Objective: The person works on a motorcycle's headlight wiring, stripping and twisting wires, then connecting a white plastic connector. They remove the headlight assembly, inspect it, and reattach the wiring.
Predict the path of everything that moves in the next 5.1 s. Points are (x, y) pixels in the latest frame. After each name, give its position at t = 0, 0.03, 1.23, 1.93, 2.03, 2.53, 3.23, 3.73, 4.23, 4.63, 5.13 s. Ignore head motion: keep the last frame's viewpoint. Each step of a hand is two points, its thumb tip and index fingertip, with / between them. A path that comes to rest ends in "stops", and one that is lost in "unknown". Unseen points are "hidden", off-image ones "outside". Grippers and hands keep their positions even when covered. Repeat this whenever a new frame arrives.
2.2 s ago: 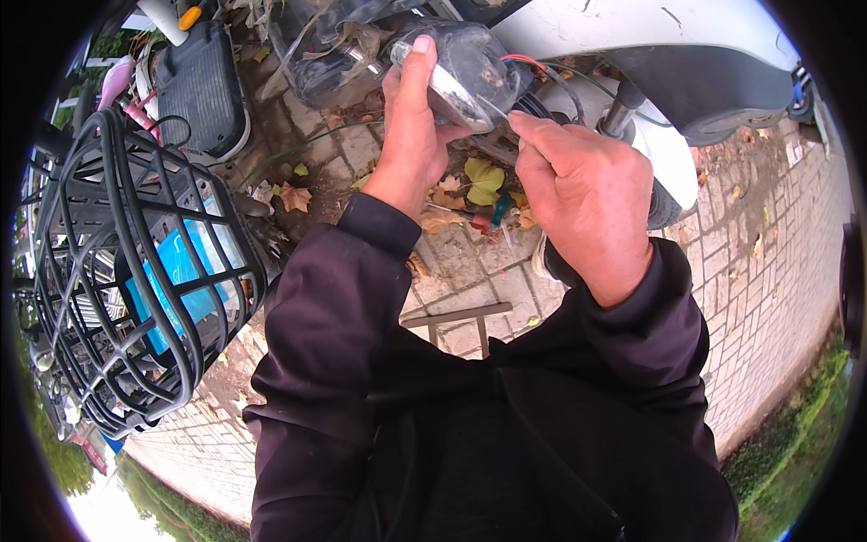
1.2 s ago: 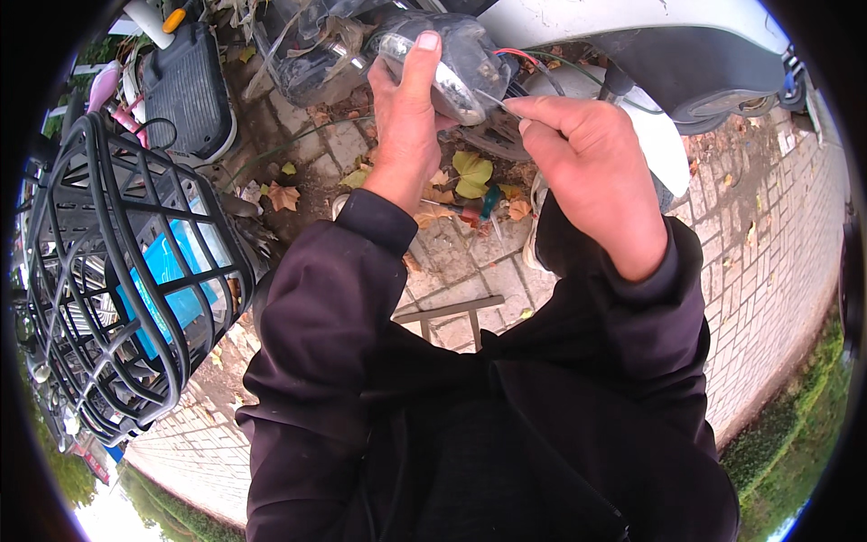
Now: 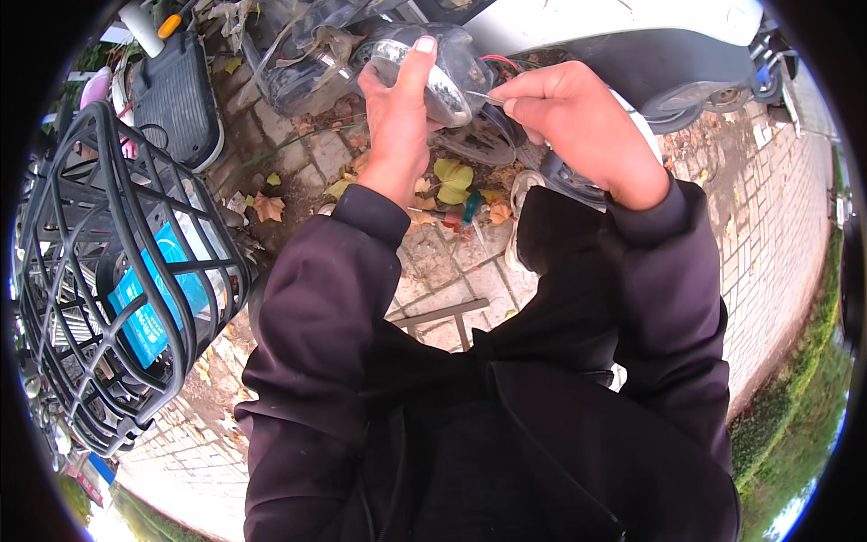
left hand: (425, 38)/(397, 51) (425, 39)/(398, 51) (431, 39)/(399, 49) (419, 42)/(413, 46) (425, 43)/(405, 47) (417, 41)/(418, 47) (423, 41)/(398, 49) (397, 33)/(422, 42) (399, 25)/(444, 35) (404, 24)/(441, 33) (418, 42)/(412, 52)
right hand: (516, 106)/(494, 96) (516, 106)/(494, 97) (511, 99)/(490, 96) (510, 97)/(484, 88) (512, 94)/(487, 84) (506, 133)/(504, 124) (502, 117)/(490, 104) (505, 118)/(485, 97) (501, 113)/(479, 93) (502, 115)/(482, 98) (508, 121)/(490, 98)

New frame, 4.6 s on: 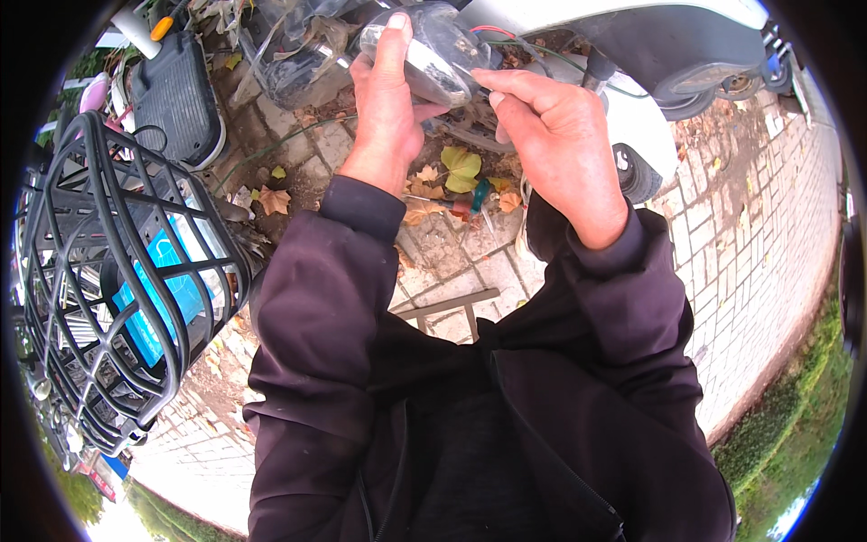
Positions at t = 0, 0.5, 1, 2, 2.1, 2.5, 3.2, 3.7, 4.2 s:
thin metal pick tool: (470, 76) (473, 72) (477, 69) (485, 64) (481, 67) (473, 66) (482, 67) (480, 80) (485, 75)
left hand: (396, 8)/(437, 16) (412, 26)/(410, 38) (422, 26)/(393, 40) (429, 20)/(391, 37) (431, 21)/(395, 31) (427, 23)/(407, 24) (433, 24)/(396, 28) (431, 27)/(393, 29) (441, 27)/(388, 26)
right hand: (504, 99)/(482, 82) (511, 105)/(491, 82) (511, 100)/(497, 89) (511, 70)/(500, 61) (507, 73)/(497, 62) (504, 72)/(480, 61) (505, 74)/(489, 62) (498, 91)/(481, 86) (509, 82)/(498, 71)

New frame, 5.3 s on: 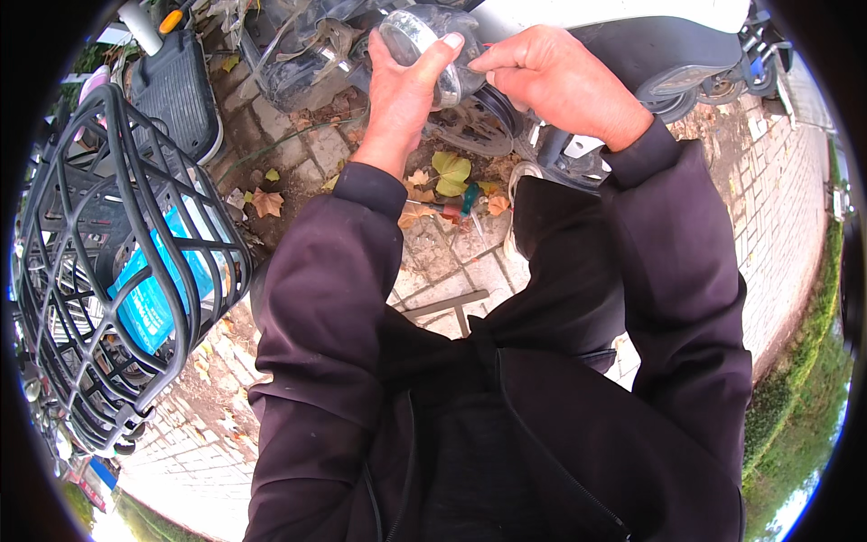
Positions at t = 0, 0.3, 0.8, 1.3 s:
thin metal pick tool: (470, 66) (471, 65) (480, 82) (465, 85)
left hand: (458, 30)/(418, 9) (468, 42)/(398, 27) (479, 52)/(372, 39) (470, 45)/(390, 29)
right hand: (494, 78)/(471, 72) (497, 76)/(474, 72) (486, 92)/(471, 99) (472, 93)/(454, 117)

